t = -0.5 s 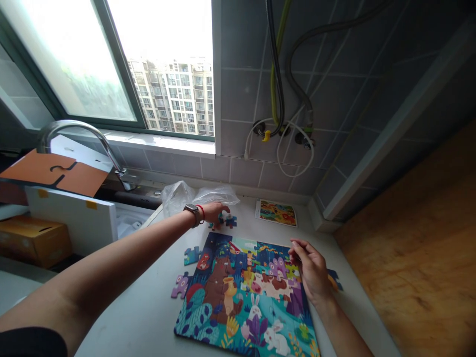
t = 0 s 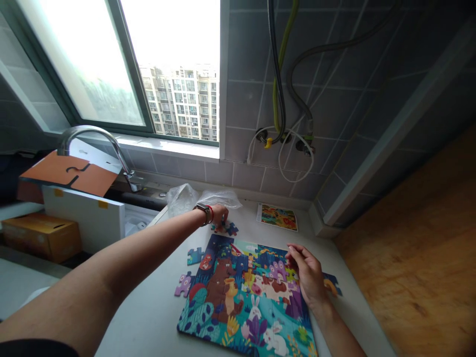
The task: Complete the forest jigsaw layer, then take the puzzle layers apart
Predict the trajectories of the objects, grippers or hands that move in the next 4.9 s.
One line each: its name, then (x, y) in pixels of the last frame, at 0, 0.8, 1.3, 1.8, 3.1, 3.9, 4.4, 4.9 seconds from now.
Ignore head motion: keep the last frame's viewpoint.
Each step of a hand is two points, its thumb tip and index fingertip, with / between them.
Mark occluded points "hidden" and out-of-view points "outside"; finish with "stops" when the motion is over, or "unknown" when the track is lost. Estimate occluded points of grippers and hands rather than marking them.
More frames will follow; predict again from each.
blue puzzle piece with orange patch: (332, 285) (331, 282) (326, 269) (256, 257) (236, 249) stops
dark blue puzzle piece: (232, 229) (232, 229) (232, 229) (232, 229) (232, 229) (233, 229) (244, 245) (248, 283)
pink and teal puzzle piece: (222, 225) (222, 222) (227, 221) (229, 222) (225, 215) (226, 212) (229, 216) hidden
turquoise river puzzle piece: (219, 228) (220, 226) (225, 224) (229, 223) (224, 216) hidden hidden hidden
left hand: (227, 225)/(226, 220) (216, 231)/(225, 219) (228, 231)/(234, 219) (232, 228)/(234, 225) (226, 221)/(232, 215) (220, 219)/(232, 215) (226, 222)/(236, 219) (242, 258)/(250, 256)
right hand: (289, 247)/(288, 247) (332, 292)/(324, 273) (318, 263)/(326, 266) (259, 254)/(261, 253) (237, 234)/(239, 230) (227, 237)/(235, 227) (237, 244)/(246, 234) (252, 273)/(256, 276)

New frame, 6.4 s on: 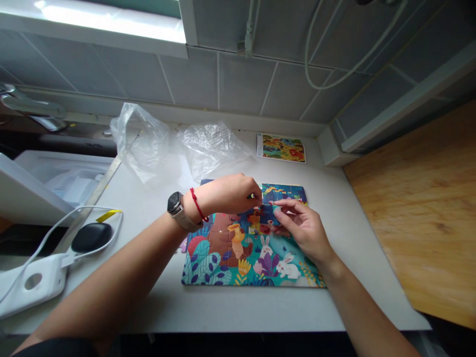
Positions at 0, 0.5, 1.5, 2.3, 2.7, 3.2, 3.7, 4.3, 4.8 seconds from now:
dark blue puzzle piece: (269, 213) (273, 207) (258, 222) (251, 217) (248, 214) stops
left hand: (254, 200)/(256, 209) (244, 190)/(243, 195) (243, 210)/(244, 211) (299, 221)/(288, 225) (257, 199)/(245, 200) (246, 211)/(242, 208) (245, 203)/(242, 199) (222, 181)/(227, 183) (222, 184)/(230, 173)
right hand: (275, 212)/(274, 205) (280, 208)/(282, 204) (260, 224)/(269, 217) (263, 223)/(258, 216) (257, 231)/(249, 225) (224, 269)/(209, 238) (248, 244)/(245, 214) (278, 208)/(269, 203) (261, 224)/(250, 220)

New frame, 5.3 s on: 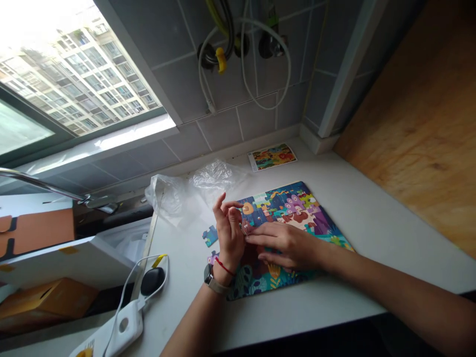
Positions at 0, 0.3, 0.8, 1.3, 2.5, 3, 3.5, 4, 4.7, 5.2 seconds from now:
pink and teal puzzle piece: hidden (252, 233) (262, 219) (268, 214) (286, 191) (289, 192) (281, 202) (279, 204) (270, 215) (275, 221)
turquoise river puzzle piece: hidden (250, 231) (258, 219) (263, 217) (237, 212) (239, 214) (241, 215) (243, 216) stops
left hand: (232, 207)/(226, 195) (242, 211)/(240, 199) (250, 214)/(250, 200) (266, 220)/(263, 210) (244, 213)/(235, 220) (244, 217)/(236, 221) (246, 218)/(238, 222) (252, 215)/(245, 214) (256, 214)/(251, 211) (258, 216)/(252, 213)
right hand: (261, 255)/(245, 241) (264, 248)/(254, 244) (271, 224)/(269, 226) (272, 215)/(266, 210) (289, 184)/(288, 180) (288, 185)/(288, 184) (278, 197)/(281, 198) (278, 198)/(281, 197) (272, 216)/(270, 205) (274, 223)/(267, 206)

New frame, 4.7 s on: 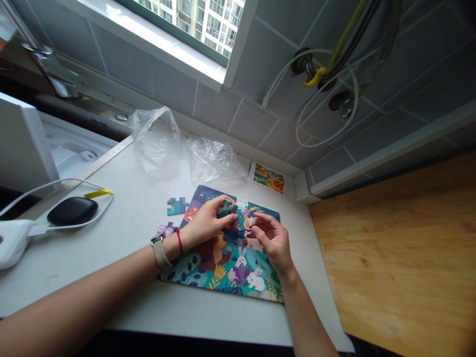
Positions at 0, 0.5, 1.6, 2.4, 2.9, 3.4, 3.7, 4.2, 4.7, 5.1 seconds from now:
pink and teal puzzle piece: (250, 224) (249, 231) (263, 240) stops
turquoise river puzzle piece: (228, 210) (229, 211) (230, 212) (231, 213) (230, 214) (232, 213) (235, 219) (240, 223) (246, 219) (247, 230)
left hand: (241, 216)/(234, 210) (241, 219)/(235, 212) (243, 219)/(236, 217) (244, 219)/(236, 218) (244, 219)/(237, 218) (238, 227)/(241, 209) (228, 236)/(246, 206) (234, 238)/(248, 208) (244, 224)/(244, 205) (242, 219)/(244, 209)
right hand: (253, 227)/(254, 216) (246, 232)/(250, 215) (268, 252)/(266, 235) (268, 250)/(266, 236) (253, 278)/(262, 242) (255, 249)/(255, 230) (236, 232)/(238, 211) (242, 231)/(242, 212) (253, 225)/(252, 208) (254, 231)/(249, 226)

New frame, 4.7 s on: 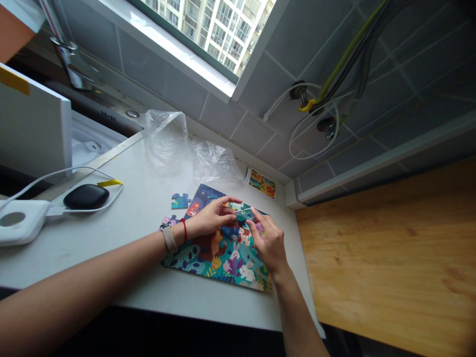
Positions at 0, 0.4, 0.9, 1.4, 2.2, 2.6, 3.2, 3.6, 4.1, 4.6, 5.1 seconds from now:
turquoise river puzzle piece: (244, 217) (244, 227) (249, 232) (246, 245) stops
purple peacock puzzle piece: (170, 221) (170, 221) (170, 221) (170, 221) (170, 221) (170, 221) (170, 221) (170, 221) (167, 225) (184, 226) (266, 223)
left hand: (242, 220)/(242, 205) (241, 216)/(242, 209) (235, 206)/(239, 203) (232, 207)/(237, 208) (233, 206)/(236, 208) (232, 206)/(236, 207) (233, 230)/(235, 231) (165, 232)/(171, 225) (160, 236)/(177, 214) (193, 229)/(187, 220) (272, 227)/(275, 227)
right hand: (249, 222)/(249, 208) (250, 228)/(245, 223) (254, 237)/(252, 233) (250, 245)/(250, 240) (250, 242)/(243, 230) (272, 214)/(266, 216) (278, 204)/(270, 205) (278, 204)/(268, 205) (281, 204)/(269, 205) (281, 203)/(270, 205) (284, 204)/(275, 205)

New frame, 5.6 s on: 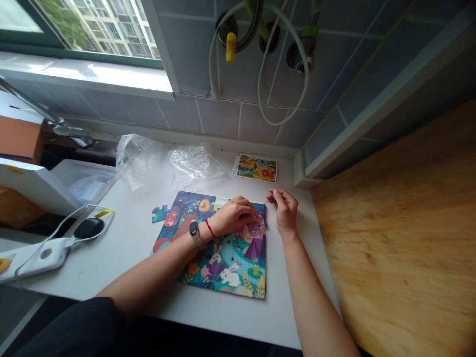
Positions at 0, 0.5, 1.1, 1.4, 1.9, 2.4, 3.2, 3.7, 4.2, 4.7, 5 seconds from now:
teal and blue edge puzzle piece: (159, 213) (159, 213) (159, 213) (159, 213) (159, 213) (158, 211) (222, 208) (209, 203) (209, 192) (221, 201) (218, 201)
left hand: (258, 220)/(260, 219) (258, 234)/(259, 226) (246, 233)/(250, 227) (174, 216)/(179, 204) (157, 217)/(162, 201) (160, 216)/(156, 207) (219, 196)/(228, 203) (209, 210)/(213, 199) (210, 192)/(213, 189) (218, 208)/(225, 196) (215, 208)/(224, 200)

